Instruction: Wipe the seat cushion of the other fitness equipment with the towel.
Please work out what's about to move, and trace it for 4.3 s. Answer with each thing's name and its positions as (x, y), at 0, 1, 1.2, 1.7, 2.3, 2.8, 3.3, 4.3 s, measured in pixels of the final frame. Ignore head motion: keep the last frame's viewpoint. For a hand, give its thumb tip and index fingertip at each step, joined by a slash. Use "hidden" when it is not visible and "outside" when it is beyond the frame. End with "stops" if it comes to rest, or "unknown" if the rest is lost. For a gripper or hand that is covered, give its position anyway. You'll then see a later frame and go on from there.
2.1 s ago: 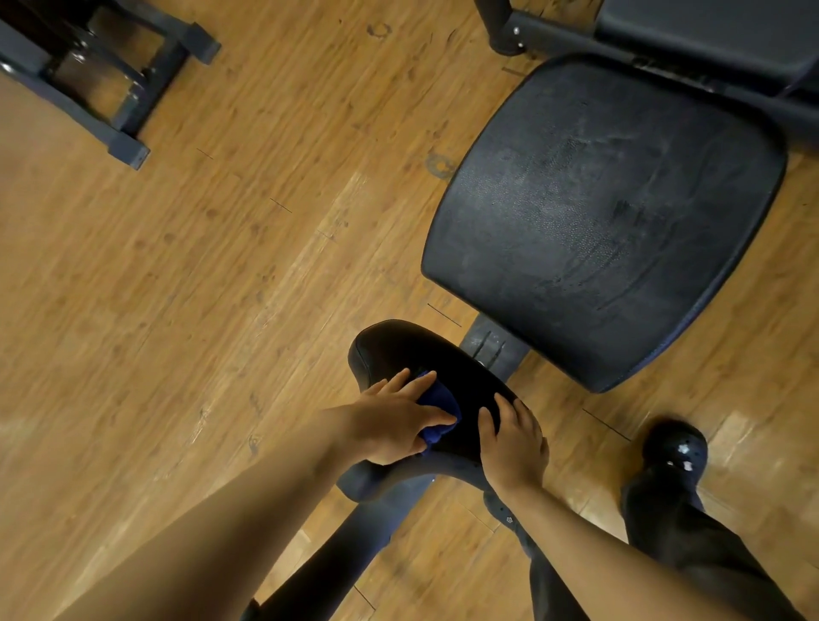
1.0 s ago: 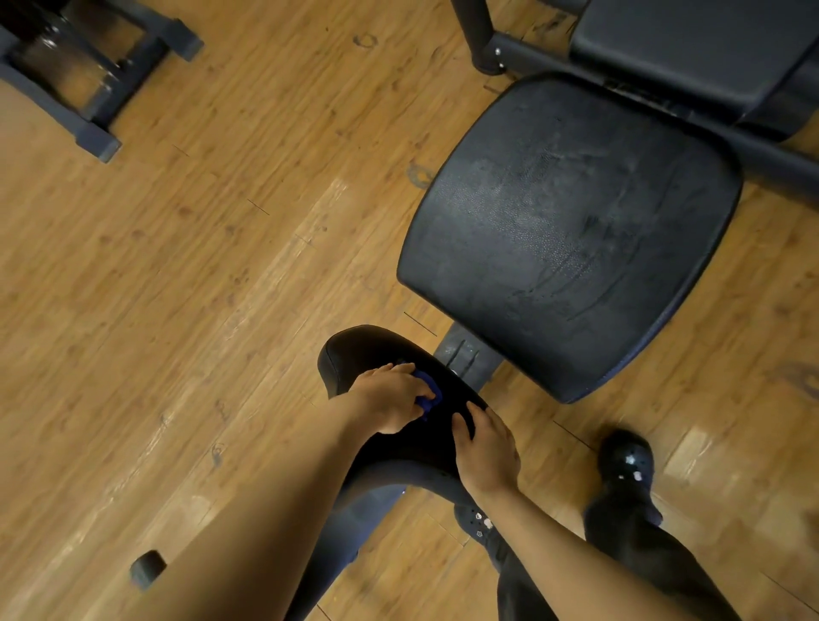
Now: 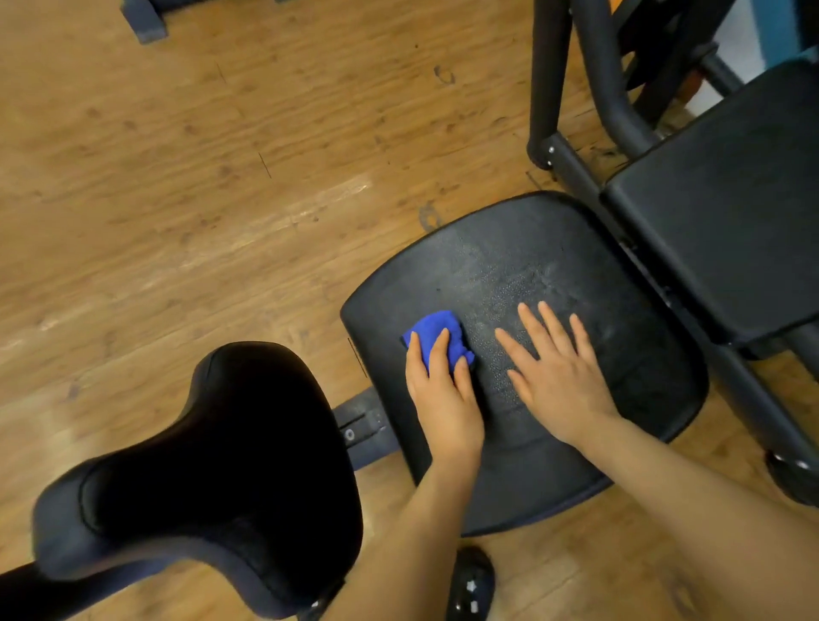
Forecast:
blue towel: (438, 338) (438, 347) (434, 362) (366, 455) hidden hidden (311, 508) (268, 480)
left hand: (458, 357)/(444, 329) (331, 402)/(346, 369) (316, 412)/(324, 395) (295, 423)/(316, 406) (295, 424)/(316, 413) (294, 424)/(315, 414) (285, 424)/(309, 414) (267, 424)/(293, 413)
right hand: (518, 372)/(510, 329) (417, 397)/(422, 349) (448, 398)/(428, 362) (358, 456)/(376, 431) (325, 477)/(331, 465) (336, 467)/(352, 448) (289, 516)/(311, 483) (248, 485)/(271, 460)

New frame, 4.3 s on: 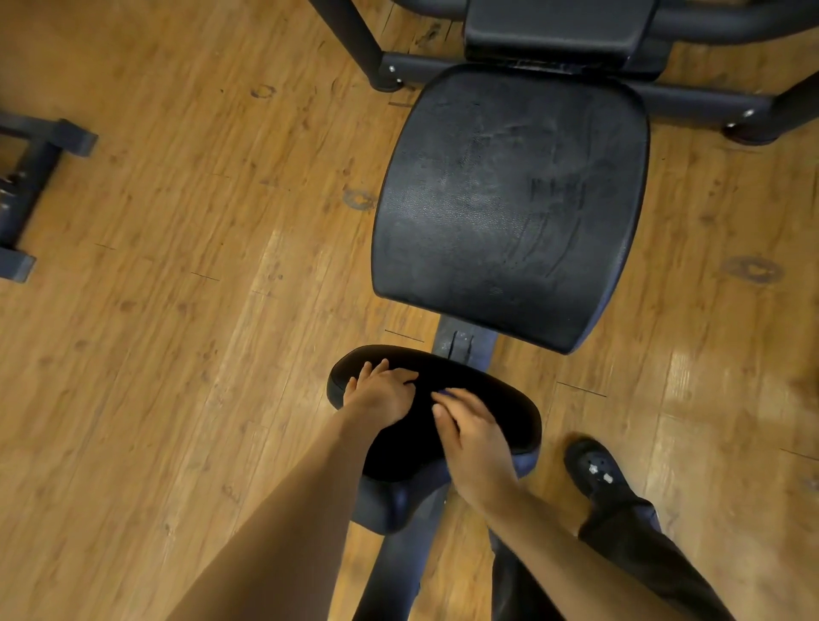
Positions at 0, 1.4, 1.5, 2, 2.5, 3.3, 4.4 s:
blue towel: (445, 397) (478, 414) (452, 432) (433, 442) (502, 441) (434, 461) (530, 408)
left hand: (409, 379)/(414, 365) (403, 441)/(411, 415) (404, 439)/(410, 417) (400, 434)/(408, 415) (398, 432)/(409, 410) (395, 433)/(408, 414) (393, 427)/(407, 410)
right hand: (438, 405)/(434, 391) (467, 429)/(465, 406) (444, 451)/(441, 418) (431, 464)/(424, 423) (484, 458)/(499, 424) (413, 483)/(430, 440) (541, 411)/(528, 392)

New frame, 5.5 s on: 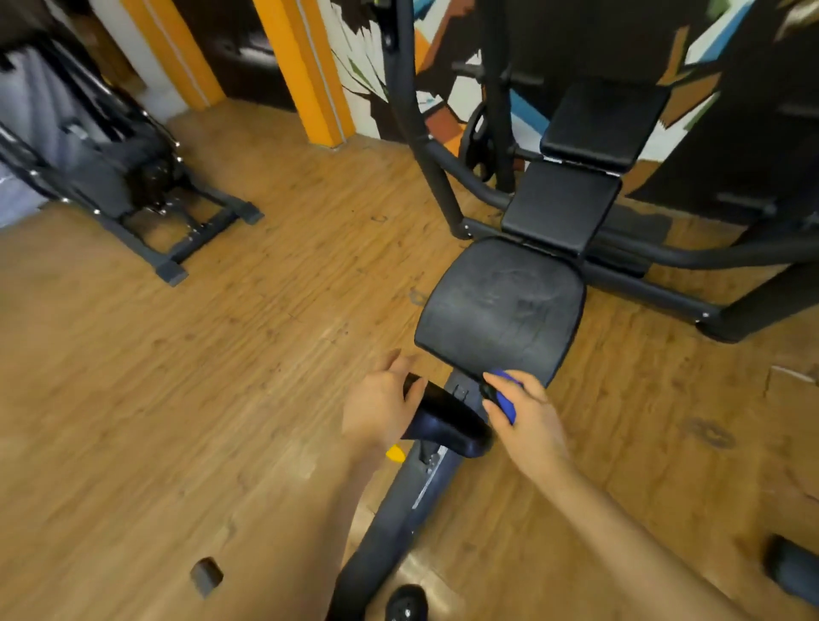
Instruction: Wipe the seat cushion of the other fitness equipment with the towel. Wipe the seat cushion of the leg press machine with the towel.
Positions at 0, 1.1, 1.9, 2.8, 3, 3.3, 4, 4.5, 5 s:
blue towel: (500, 394) outside outside outside outside outside outside outside outside
left hand: (419, 375)/(416, 351) outside outside outside outside outside outside outside outside
right hand: (488, 404)/(488, 378) outside outside outside outside outside outside outside outside

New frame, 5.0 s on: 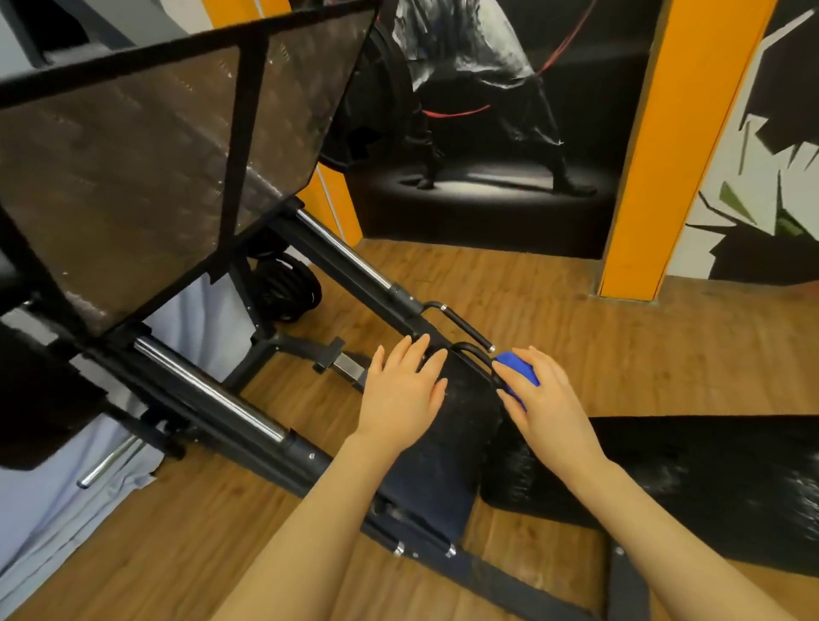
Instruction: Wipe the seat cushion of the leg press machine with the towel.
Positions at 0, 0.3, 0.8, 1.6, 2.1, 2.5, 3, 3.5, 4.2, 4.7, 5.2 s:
blue towel: (514, 370) (489, 351) (484, 354) (485, 387) (473, 373) (472, 368) (470, 374) (470, 386) (472, 386) (477, 375) (478, 390)
left hand: (442, 380)/(441, 350) (429, 351)/(431, 329) (428, 333)/(433, 319) (454, 381)/(456, 369) stops
right hand: (508, 405)/(503, 366) (479, 376)/(479, 345) (473, 376)/(477, 355) (478, 390)/(481, 378) (469, 372)/(474, 363) (468, 364)/(473, 359) (466, 376)/(471, 367) (464, 387)/(469, 377) (467, 388)/(473, 379) (475, 377)/(479, 370) (472, 392)/(479, 382)

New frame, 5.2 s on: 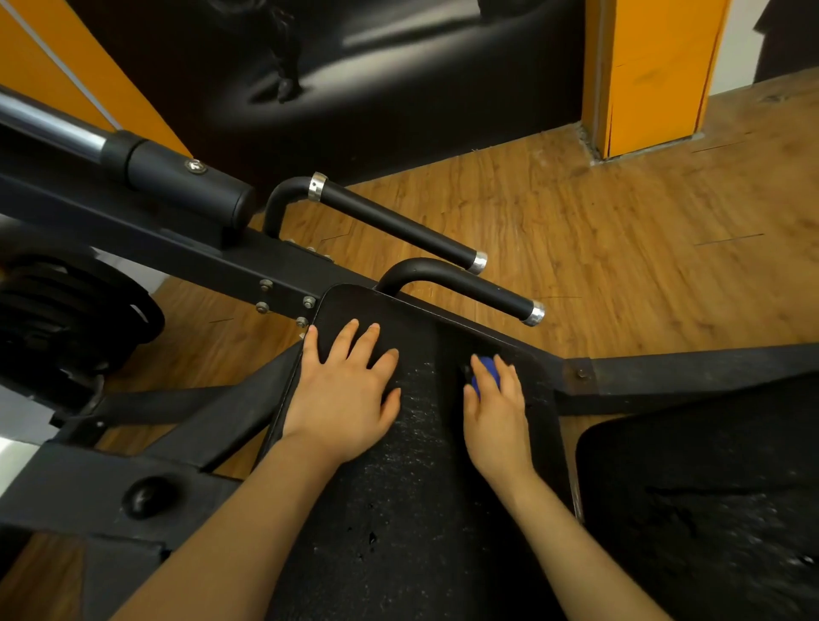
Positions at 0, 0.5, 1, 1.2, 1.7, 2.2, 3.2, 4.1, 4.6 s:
blue towel: (484, 373) (487, 357) (496, 380) (498, 389) (516, 347) (518, 392) (523, 385) (481, 415) (451, 435)
left hand: (401, 380)/(399, 336) (402, 381)/(399, 336) (401, 381)/(399, 338) (402, 380)/(398, 337) (401, 382)/(398, 339) (402, 381)/(398, 339) (401, 382)/(399, 339) (382, 418)/(386, 368) (387, 419)/(386, 370)
right hand: (469, 383)/(477, 349) (480, 358)/(489, 334) (485, 394)/(491, 361) (489, 405)/(493, 370) (503, 355)/(503, 335) (497, 396)/(507, 370) (511, 395)/(517, 367) (449, 362)/(452, 340) (438, 453)/(440, 411)

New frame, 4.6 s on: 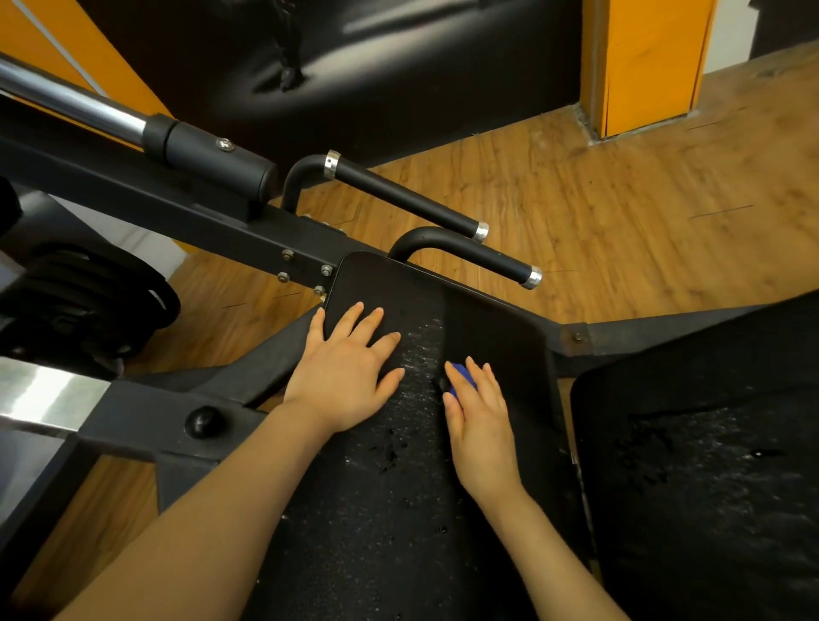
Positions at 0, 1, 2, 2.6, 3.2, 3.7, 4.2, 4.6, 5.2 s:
blue towel: (459, 378) (476, 374) (490, 364) (491, 357) (495, 352) (516, 402) (513, 356) (528, 407) (490, 366)
right hand: (448, 392)/(449, 358) (465, 384)/(466, 353) (476, 371)/(477, 341) (480, 366)/(484, 335) (492, 353)/(500, 319) (506, 419)/(508, 382) (508, 358)/(512, 328) (517, 426)/(517, 389) (486, 367)/(489, 340)

